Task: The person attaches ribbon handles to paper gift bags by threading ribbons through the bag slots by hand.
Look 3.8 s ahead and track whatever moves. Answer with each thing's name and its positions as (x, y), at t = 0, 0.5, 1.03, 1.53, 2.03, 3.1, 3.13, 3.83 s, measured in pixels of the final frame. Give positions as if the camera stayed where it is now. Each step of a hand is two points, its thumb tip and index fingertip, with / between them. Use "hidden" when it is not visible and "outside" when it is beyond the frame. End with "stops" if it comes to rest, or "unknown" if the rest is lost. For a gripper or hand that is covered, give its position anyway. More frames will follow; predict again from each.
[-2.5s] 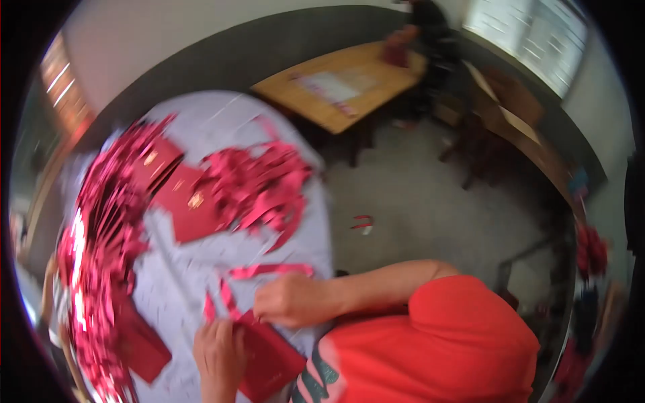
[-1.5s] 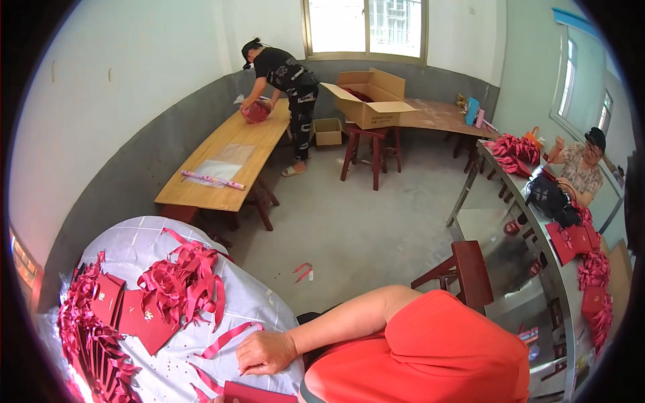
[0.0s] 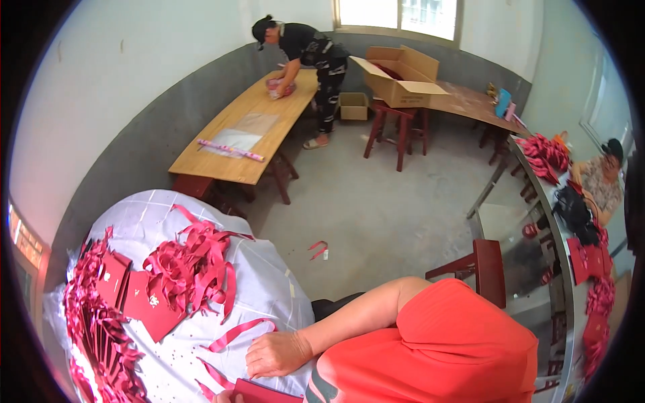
red paper gift bag with gold logo: (266, 394) (268, 401) outside outside (255, 402) outside outside (255, 401)
pink satin ribbon: (238, 330) (262, 319) (443, 191) (261, 269) (231, 378) (249, 381) (249, 380) (245, 367)
left hand: (238, 395)/(231, 392) (233, 394)/(229, 393) (233, 394)/(226, 390) (232, 402)/outside (223, 392)/(219, 384) (230, 394)/(226, 386) stops
right hand: (259, 378)/(257, 373) (275, 275)/(276, 271) (441, 205)/(450, 195) (237, 281)/(233, 274) (221, 380)/(215, 381) (237, 383)/(228, 386) (237, 383)/(228, 386) (213, 379)/(218, 375)

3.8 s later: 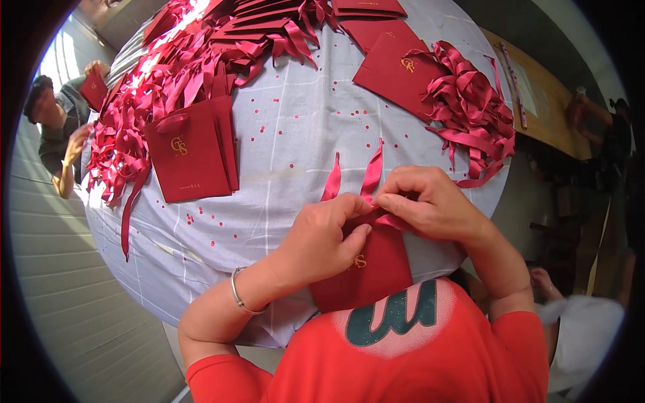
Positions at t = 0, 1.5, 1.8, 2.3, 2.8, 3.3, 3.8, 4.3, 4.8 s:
pink satin ribbon: (389, 220) (395, 231) (395, 229) (394, 229) (397, 231) (393, 229) (394, 229) (397, 227) (402, 224)
right hand: (381, 203)/(384, 203) (360, 140)/(367, 146) (363, 133)/(369, 143) (364, 146)/(379, 151) (355, 145)/(349, 140) (339, 147)/(337, 144) (337, 142)/(337, 140) (352, 149)/(356, 141) (423, 243)/(428, 240)

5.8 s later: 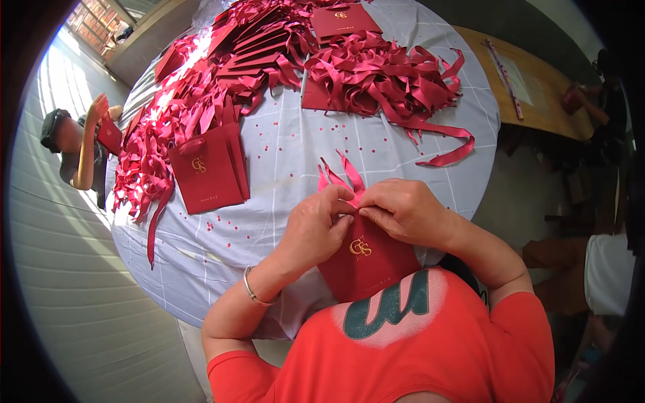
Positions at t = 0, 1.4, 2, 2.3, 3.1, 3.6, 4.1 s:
red paper gift bag with gold logo: (367, 256) (351, 263) (347, 265) (350, 266) (376, 257) stops
pink satin ribbon: (357, 201) (341, 240) (340, 229) (333, 228) (371, 244) (368, 233) (375, 243)
left hand: (348, 215)/(346, 200) (330, 232)/(331, 239) (333, 231)/(334, 236) (328, 234)/(329, 240) (335, 263)/(344, 247) (332, 250)/(334, 230) (335, 250)/(340, 245)
right hand: (367, 210)/(366, 204) (352, 241)/(344, 236) (348, 240)/(346, 238) (339, 239)/(343, 228) (342, 243)/(326, 233) (336, 235)/(328, 230) (336, 234)/(320, 217)

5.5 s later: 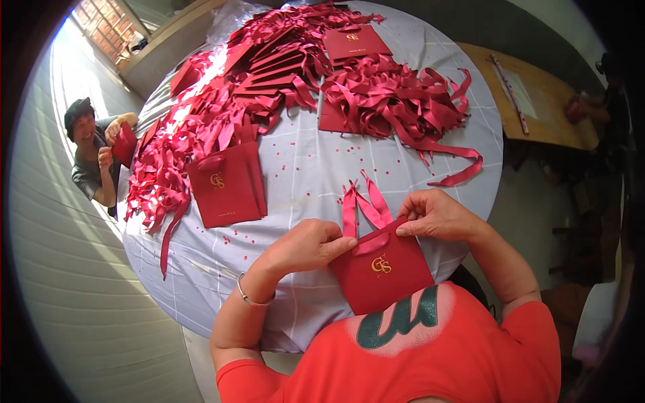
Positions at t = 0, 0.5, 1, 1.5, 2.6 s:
red paper gift bag with gold logo: (381, 270) (375, 271) (374, 269) (342, 217) (210, 206)
pink satin ribbon: (373, 243) (366, 248) (365, 248) (339, 189) (198, 182)
left hand: (354, 241)/(335, 250) (342, 203)/(343, 198) (328, 189)/(331, 192) (273, 166)/(277, 158) (301, 187)/(296, 165)
right hand: (398, 231)/(401, 223) (394, 232)/(395, 221) (393, 231)/(393, 221) (382, 169)/(388, 161) (404, 169)/(405, 164)

